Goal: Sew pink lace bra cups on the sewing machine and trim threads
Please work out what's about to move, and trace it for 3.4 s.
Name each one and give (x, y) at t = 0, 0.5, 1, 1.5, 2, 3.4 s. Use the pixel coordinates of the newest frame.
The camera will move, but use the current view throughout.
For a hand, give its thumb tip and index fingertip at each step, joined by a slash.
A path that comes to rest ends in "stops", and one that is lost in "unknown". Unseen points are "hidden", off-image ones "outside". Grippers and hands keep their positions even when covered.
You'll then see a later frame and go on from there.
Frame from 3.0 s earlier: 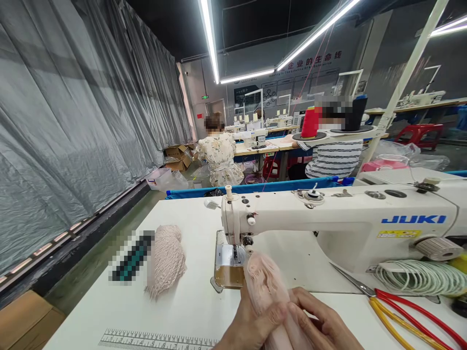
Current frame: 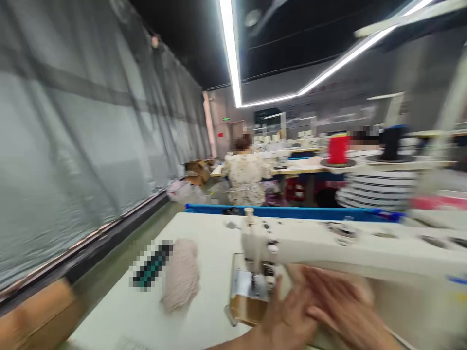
stack of pink lace cup pieces: (181, 274) (181, 274) (173, 304) (208, 335) (208, 331) (189, 340)
left hand: (322, 319)/(333, 294) (163, 268)/(167, 257) unknown

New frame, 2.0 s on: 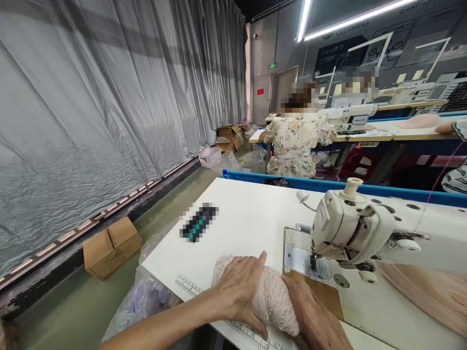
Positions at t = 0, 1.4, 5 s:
stack of pink lace cup pieces: (263, 295) (249, 301) (281, 290)
left hand: (274, 347)/(270, 251) (264, 321)/(261, 275) (296, 315)/(282, 262)
right hand: (286, 310)/(275, 277) (249, 283)/(250, 295) (316, 308)/(315, 288)

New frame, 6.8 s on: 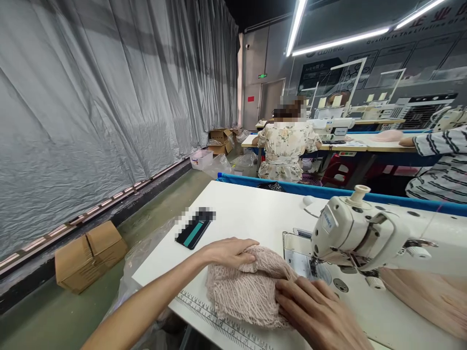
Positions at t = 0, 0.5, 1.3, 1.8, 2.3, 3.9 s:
stack of pink lace cup pieces: (250, 289) (257, 289) (245, 256) (230, 247) (233, 244) (201, 243)
black phone with green stripe: (194, 228) (194, 228) (194, 228) (198, 226) (201, 207) (204, 207)
left hand: (256, 261)/(260, 245) (254, 255)/(263, 244) (246, 288)/(252, 260) (202, 239)/(201, 221) (215, 210)/(218, 202) (218, 239)/(218, 245)
right hand: (289, 312)/(278, 304) (262, 252)/(273, 264) unknown

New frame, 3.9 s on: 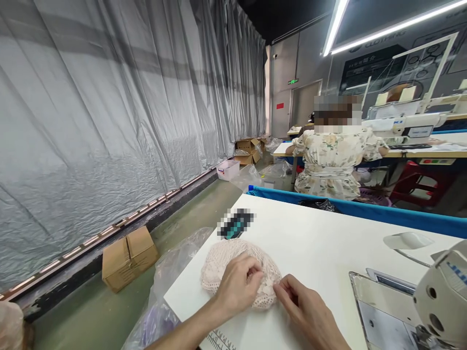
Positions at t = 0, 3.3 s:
stack of pink lace cup pieces: (237, 272) (339, 295)

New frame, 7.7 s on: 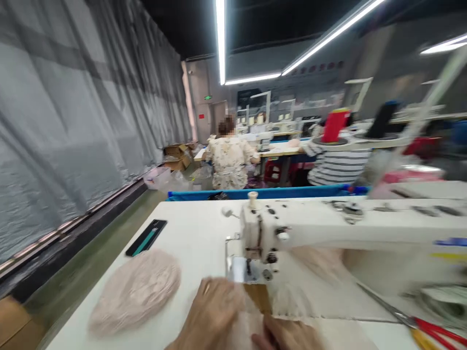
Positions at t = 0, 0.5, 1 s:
stack of peach mesh fabric: (320, 262) (321, 260) (308, 248)
sheer pale lining fabric: (288, 306) (304, 295) (304, 295)
smaller pile of pink lace pieces: (233, 326) (226, 285) (226, 285)

